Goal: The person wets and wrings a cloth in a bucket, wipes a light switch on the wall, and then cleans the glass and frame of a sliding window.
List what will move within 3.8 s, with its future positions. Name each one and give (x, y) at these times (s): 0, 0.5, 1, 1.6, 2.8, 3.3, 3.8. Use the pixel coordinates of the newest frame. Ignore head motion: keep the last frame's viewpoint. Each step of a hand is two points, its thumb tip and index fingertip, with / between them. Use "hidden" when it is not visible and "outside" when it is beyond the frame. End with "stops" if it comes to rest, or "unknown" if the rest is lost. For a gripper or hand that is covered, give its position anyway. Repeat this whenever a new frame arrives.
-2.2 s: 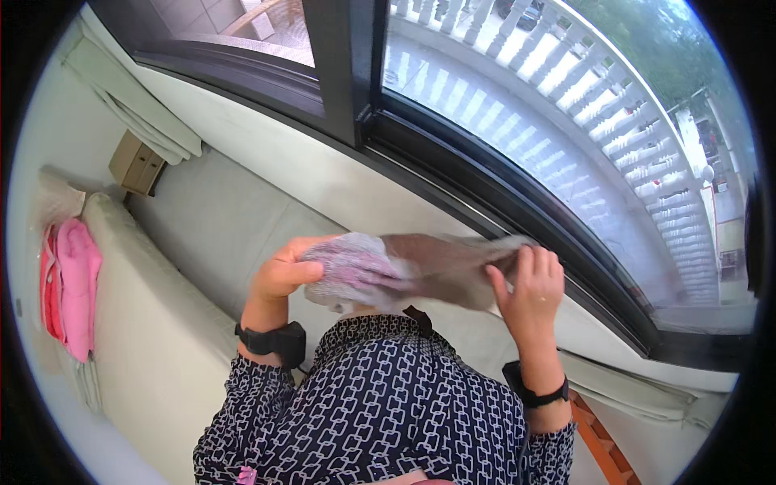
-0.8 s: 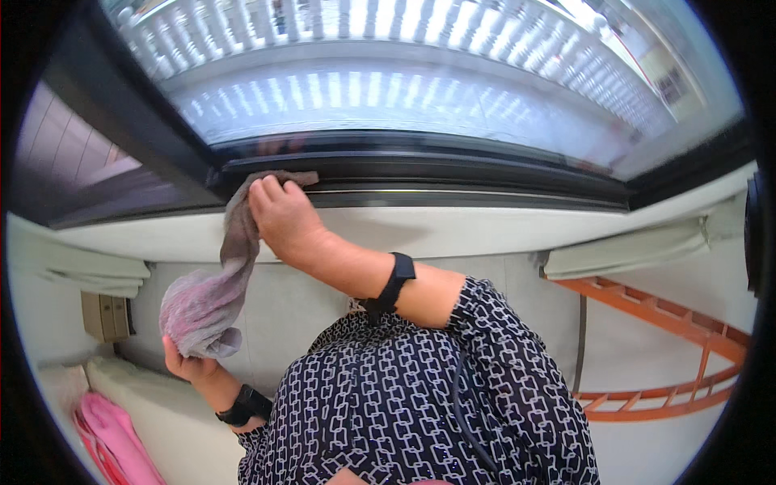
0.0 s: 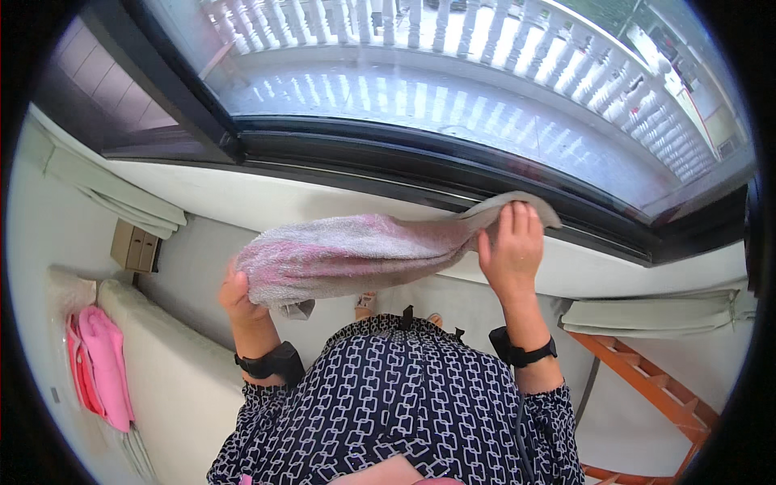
gray and pink cloth: (370, 252) (312, 248) (325, 245) (421, 237) (463, 232) (446, 226) (457, 223)
left hand: (225, 275)/(251, 241) (218, 278)/(245, 238) (206, 276)/(238, 240) (219, 286)/(249, 254) (349, 275)/(383, 226) (324, 267)/(363, 227) (333, 275)/(373, 234)
right hand: (479, 229)/(502, 202) (365, 201)/(371, 160) (381, 179)/(385, 168) (505, 197)/(526, 172) (565, 160)/(577, 157) (557, 154)/(570, 150) (558, 157)/(569, 152)

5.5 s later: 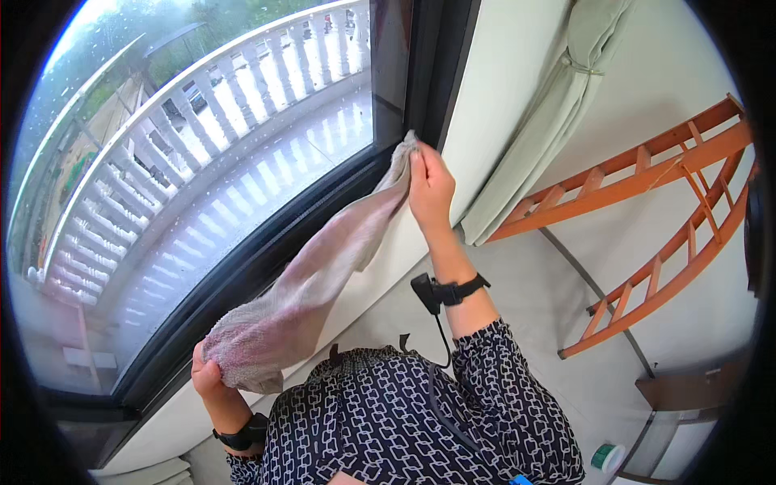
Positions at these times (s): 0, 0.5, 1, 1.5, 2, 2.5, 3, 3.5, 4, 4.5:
gray and pink cloth: (309, 279) (320, 299) (317, 296) (320, 301) (272, 283) (339, 260) outside (400, 155) outside (300, 10)
left hand: (208, 365)/(227, 328) (224, 369)/(244, 332) (223, 367)/(243, 330) (220, 362)/(240, 322) (182, 298)/(220, 258) (301, 339)/(315, 246) (214, 350)/(186, 347) (196, 345)/(163, 362) (202, 345)/(169, 360) (199, 343)/(172, 357)
right hand: (409, 155)/(408, 149) (403, 165)/(411, 143) (401, 168)/(404, 148) (389, 181)/(391, 166) (348, 216)/(341, 208) (357, 211)/(356, 145) unknown

